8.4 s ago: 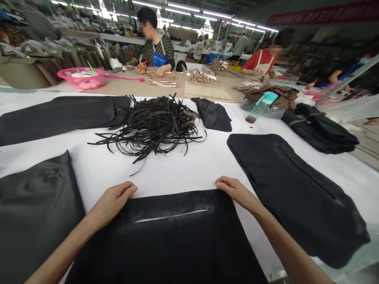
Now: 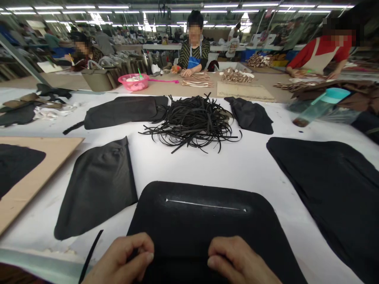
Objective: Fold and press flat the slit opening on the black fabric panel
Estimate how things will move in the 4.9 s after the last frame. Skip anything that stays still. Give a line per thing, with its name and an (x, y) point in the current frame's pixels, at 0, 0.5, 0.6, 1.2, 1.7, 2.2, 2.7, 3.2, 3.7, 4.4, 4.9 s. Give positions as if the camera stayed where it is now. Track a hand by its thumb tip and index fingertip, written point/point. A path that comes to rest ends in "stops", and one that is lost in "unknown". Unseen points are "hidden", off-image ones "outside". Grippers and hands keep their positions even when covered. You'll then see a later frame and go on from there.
thin black reinforcing strip: (181, 259) (204, 223) (205, 223) (206, 214) (202, 210) stops
thin black reinforcing strip: (91, 254) (79, 253) (81, 247) hidden hidden hidden hidden hidden hidden (140, 213) (132, 208)
left hand: (156, 248)/(147, 264) (170, 216)/(161, 224) (169, 214)/(160, 222) (167, 210)/(156, 219) unknown
right hand: (216, 256)/(218, 266) (245, 225)/(253, 244) (247, 223)/(256, 241) (252, 218)/(259, 236) (254, 214)/(258, 227) (252, 213)/(257, 226) (249, 213)/(255, 227) (248, 214)/(252, 225) (249, 213)/(257, 223) (216, 225)/(204, 212) (215, 226)/(202, 210)

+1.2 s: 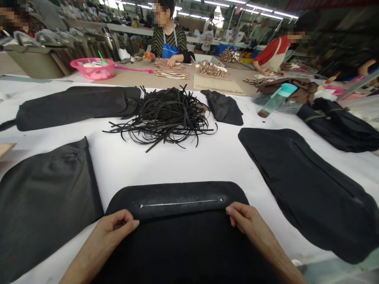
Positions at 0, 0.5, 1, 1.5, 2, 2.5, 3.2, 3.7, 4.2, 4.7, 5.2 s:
thin black reinforcing strip: (182, 215) (179, 211) (179, 209) (180, 208) stops
thin black reinforcing strip: hidden hidden hidden hidden hidden hidden (103, 232) (94, 227) (80, 244) (71, 247) (113, 238)
right hand: (227, 208)/(233, 222) (229, 203)/(232, 214) (227, 202)/(231, 213) (225, 203)/(230, 214) (224, 204)/(228, 212) (225, 202)/(231, 210) (195, 222)/(183, 211) (194, 223)/(180, 210) (218, 222)/(202, 208) (234, 217)/(228, 208) (172, 247)/(166, 230)

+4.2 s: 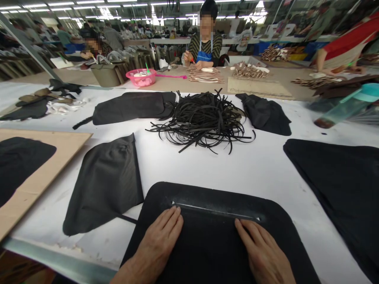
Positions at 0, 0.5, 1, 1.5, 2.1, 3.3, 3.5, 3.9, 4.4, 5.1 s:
thin black reinforcing strip: (130, 220) (126, 220) (154, 223) (211, 228) (219, 205) (223, 205) (218, 205) (218, 207) stops
left hand: (171, 232)/(184, 218) (157, 227)/(176, 213) (201, 246)/(201, 204) (198, 235)/(197, 247) (173, 196)/(171, 203) (175, 192)/(172, 199) (170, 193)/(170, 200) (168, 196)/(170, 202) (169, 196)/(170, 202) (169, 205)/(177, 201)
right hand: (256, 243)/(237, 221) (279, 245)/(268, 231) (208, 252)/(202, 233) (235, 224)/(240, 239) (269, 211)/(269, 218) (273, 214)/(274, 218) (267, 215)/(268, 218) (265, 215)/(265, 217) (264, 211)/(265, 219) (265, 213)/(267, 225)

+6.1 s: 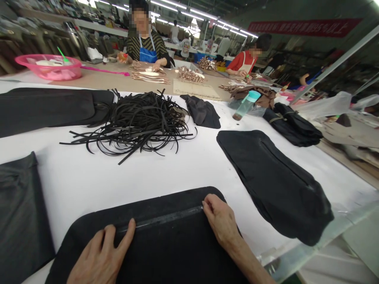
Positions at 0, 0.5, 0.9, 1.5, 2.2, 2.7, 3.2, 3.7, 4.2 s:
black fabric panel with slit: (166, 245) (166, 245) (166, 245) (166, 245) (166, 245) (166, 245) (158, 249) (160, 253) (159, 256)
thin black reinforcing strip: (167, 214) (166, 214) (162, 215) (162, 215) (167, 214) (159, 216) hidden hidden hidden
left hand: (101, 253)/(131, 223) (104, 252)/(132, 221) (89, 259)/(123, 223) (141, 238)/(160, 215) (114, 248)/(139, 222) (69, 258)/(92, 232) (146, 276)/(166, 250) (143, 271)/(164, 249) (172, 230)/(180, 228)
right hand: (206, 203)/(207, 210) (205, 207)/(198, 207) (211, 214)/(199, 205) (176, 225)/(164, 215) (204, 218)/(192, 207) (211, 206)/(200, 203) (169, 202)/(168, 202) (180, 188)/(180, 194) (178, 194)/(180, 201)

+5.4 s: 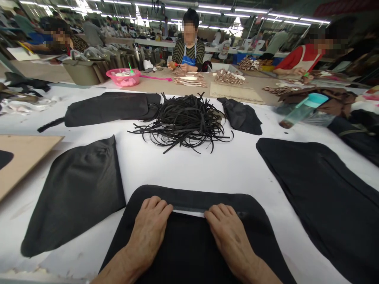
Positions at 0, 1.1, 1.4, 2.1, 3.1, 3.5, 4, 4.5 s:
left hand: (166, 214)/(173, 214) (179, 219)/(183, 219) (182, 225)/(190, 218) (169, 227)/(183, 218) unknown
right hand: (210, 220)/(205, 222) (198, 221)/(194, 218) (197, 222)/(190, 216) (211, 229)/(203, 220) (248, 233)/(234, 215) (252, 234)/(236, 216) (250, 229)/(234, 214) (248, 226)/(242, 215)

